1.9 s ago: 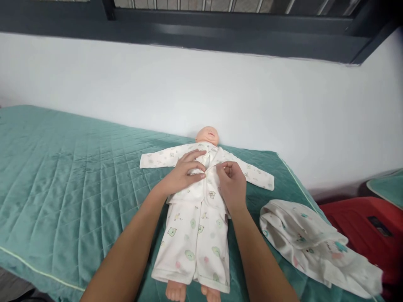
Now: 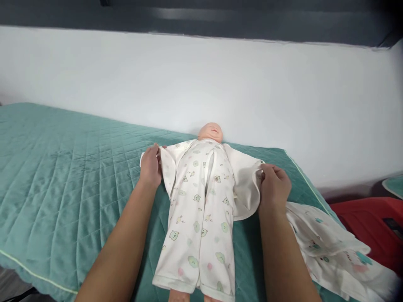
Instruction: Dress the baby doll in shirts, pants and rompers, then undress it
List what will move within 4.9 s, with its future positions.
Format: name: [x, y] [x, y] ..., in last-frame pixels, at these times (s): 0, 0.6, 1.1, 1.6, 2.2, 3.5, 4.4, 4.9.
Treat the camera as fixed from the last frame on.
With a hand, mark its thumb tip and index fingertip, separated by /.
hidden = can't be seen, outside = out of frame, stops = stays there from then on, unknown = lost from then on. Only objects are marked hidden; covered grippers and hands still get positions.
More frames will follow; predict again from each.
white printed baby shirt: [241, 178] [238, 178] [240, 175] [238, 183] [236, 170] [167, 178] [257, 196] [257, 181]
left hand: [161, 142]/[165, 147] [160, 154]/[161, 150] [179, 152]/[181, 144] [176, 145]/[177, 140] [170, 145]/[170, 143] [159, 154]/[162, 149] [164, 154]/[166, 146] [161, 155]/[162, 146]
right hand: [259, 164]/[260, 167] [249, 169]/[251, 175] [244, 164]/[249, 159] [235, 150]/[230, 151] [181, 148]/[182, 145] [184, 150]/[189, 146] [234, 157]/[238, 154] [256, 162]/[255, 157]

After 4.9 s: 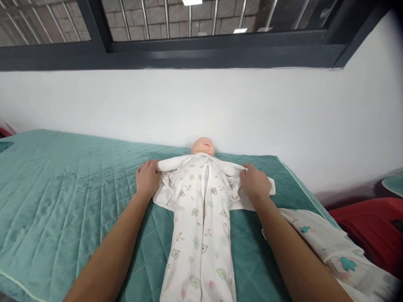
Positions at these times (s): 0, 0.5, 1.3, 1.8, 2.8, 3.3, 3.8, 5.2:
baby doll: [201, 174] [198, 167] [191, 167] [191, 167] [185, 168] [194, 167] stops
white printed baby shirt: [237, 188] [239, 188] [242, 189] [239, 189] [238, 191] [244, 194] stops
white printed baby pants: [200, 228] [200, 228] [200, 228] [200, 228] [200, 228] [200, 228] [195, 219] [191, 218]
left hand: [158, 169]/[159, 161] [227, 173]/[230, 169] [226, 170]/[229, 164] [230, 170]/[232, 166] [226, 171]/[227, 163] [201, 165]/[201, 157] [181, 166]/[179, 162] [194, 160]/[194, 162]

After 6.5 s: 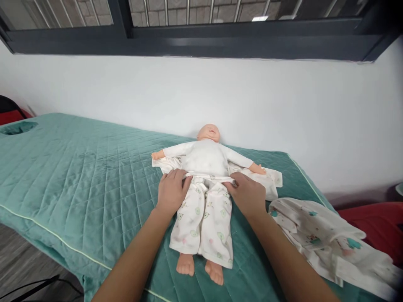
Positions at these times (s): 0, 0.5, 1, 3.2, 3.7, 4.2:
left hand: [189, 176]/[186, 176] [196, 169]/[193, 170] [189, 178]/[186, 182] [189, 178]/[188, 184] stops
right hand: [226, 180]/[230, 181] [225, 180]/[228, 182] [226, 184]/[230, 186] [220, 153]/[215, 158] unknown

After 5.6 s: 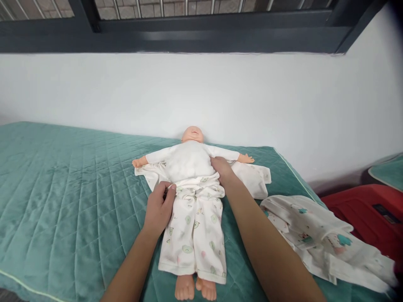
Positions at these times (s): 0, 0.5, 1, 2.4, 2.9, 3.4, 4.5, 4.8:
left hand: [174, 184]/[174, 193] [172, 173]/[168, 164] [176, 162]/[171, 156] [178, 152]/[183, 154] [167, 162]/[171, 161] [169, 166]/[172, 162] [182, 186]/[176, 187] [176, 186]/[171, 197]

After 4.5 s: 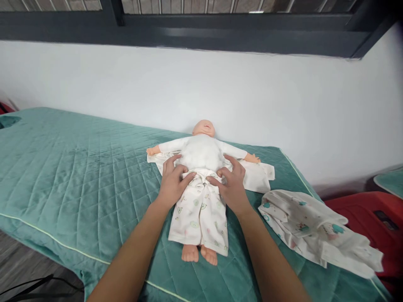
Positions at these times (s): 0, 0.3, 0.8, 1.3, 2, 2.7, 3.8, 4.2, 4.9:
white printed baby pants: [200, 210] [200, 212] [199, 214] [201, 214] [202, 196] [203, 202] [200, 243] [193, 288] hidden
left hand: [193, 173]/[187, 174] [188, 172]/[183, 182] [187, 171]/[180, 184] [185, 177]/[182, 183] [192, 173]/[193, 164] [199, 196]/[194, 178] [185, 226]/[185, 224] [171, 271]/[187, 239] unknown
right hand: [209, 176]/[219, 180] [208, 176]/[220, 182] [214, 174]/[222, 187] [217, 191]/[221, 188] [217, 183]/[215, 176] [217, 191]/[220, 191] [210, 265]/[215, 238] [255, 243]/[234, 267] unknown

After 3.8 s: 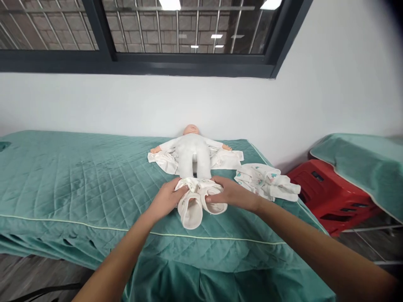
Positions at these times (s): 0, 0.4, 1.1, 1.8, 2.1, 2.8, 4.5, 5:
baby doll: [192, 149] [192, 149] [192, 149] [192, 149] [192, 149] [188, 149] [122, 146] [122, 146]
white printed baby pants: [199, 198] [198, 199] [191, 209] [188, 199] [148, 162] [154, 192] [155, 187] [155, 187]
left hand: [189, 185]/[188, 189] [188, 180]/[192, 180] [174, 174]/[175, 167] [157, 148]/[138, 158] [115, 88]/[115, 95] [176, 163]/[177, 166] [88, 157]/[91, 162] [159, 202]/[152, 185]
right hand: [206, 198]/[207, 189] [215, 159]/[214, 182] [205, 188]/[216, 176] [215, 162]/[209, 161] [168, 125]/[161, 124] [191, 149]/[192, 139] [165, 134]/[170, 141] [198, 150]/[201, 152]

